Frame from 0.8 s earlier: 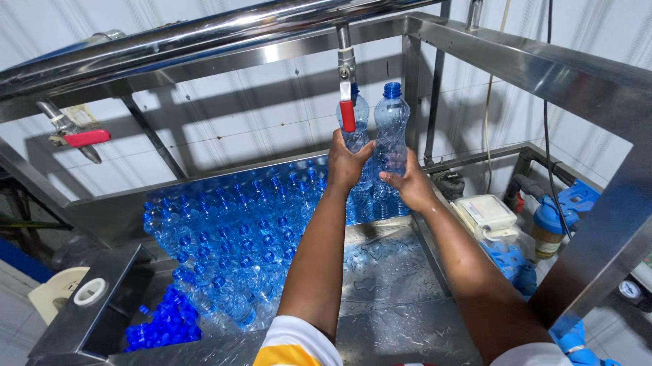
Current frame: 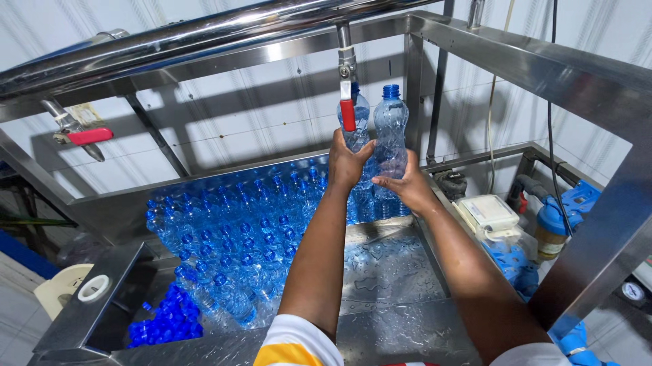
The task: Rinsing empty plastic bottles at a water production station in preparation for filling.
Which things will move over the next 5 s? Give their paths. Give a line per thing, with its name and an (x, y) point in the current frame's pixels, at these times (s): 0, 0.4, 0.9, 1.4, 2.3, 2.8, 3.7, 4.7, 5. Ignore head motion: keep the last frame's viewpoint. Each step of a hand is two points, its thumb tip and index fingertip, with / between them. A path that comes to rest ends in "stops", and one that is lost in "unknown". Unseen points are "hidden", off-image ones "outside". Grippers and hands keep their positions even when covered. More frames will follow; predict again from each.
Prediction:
clear blue plastic bottle: (356, 134) (356, 134) (357, 135) (348, 207) (211, 315) (212, 310) hidden hidden hidden
clear blue plastic bottle: (390, 134) (389, 135) (396, 132) (382, 145) (376, 139) (373, 133) (369, 126) (364, 129) (364, 128)
red-handled valve lever: (347, 110) (347, 110) (347, 110) (347, 110) (347, 110) (347, 110) hidden (344, 94) (343, 92)
left hand: (374, 141)/(350, 127) (374, 140)/(350, 126) (376, 142)/(350, 127) (364, 220)/(341, 210) (204, 306)/(202, 300) (211, 311)/(196, 300) (355, 103)/(341, 82) (345, 107)/(333, 96) (344, 107)/(328, 92)
right hand: (372, 179)/(395, 151) (373, 174)/(394, 150) (381, 170)/(405, 147) (379, 171)/(401, 142) (357, 168)/(387, 142) (352, 166)/(377, 146) (351, 170)/(371, 145) (345, 168)/(366, 143) (343, 168)/(365, 142)

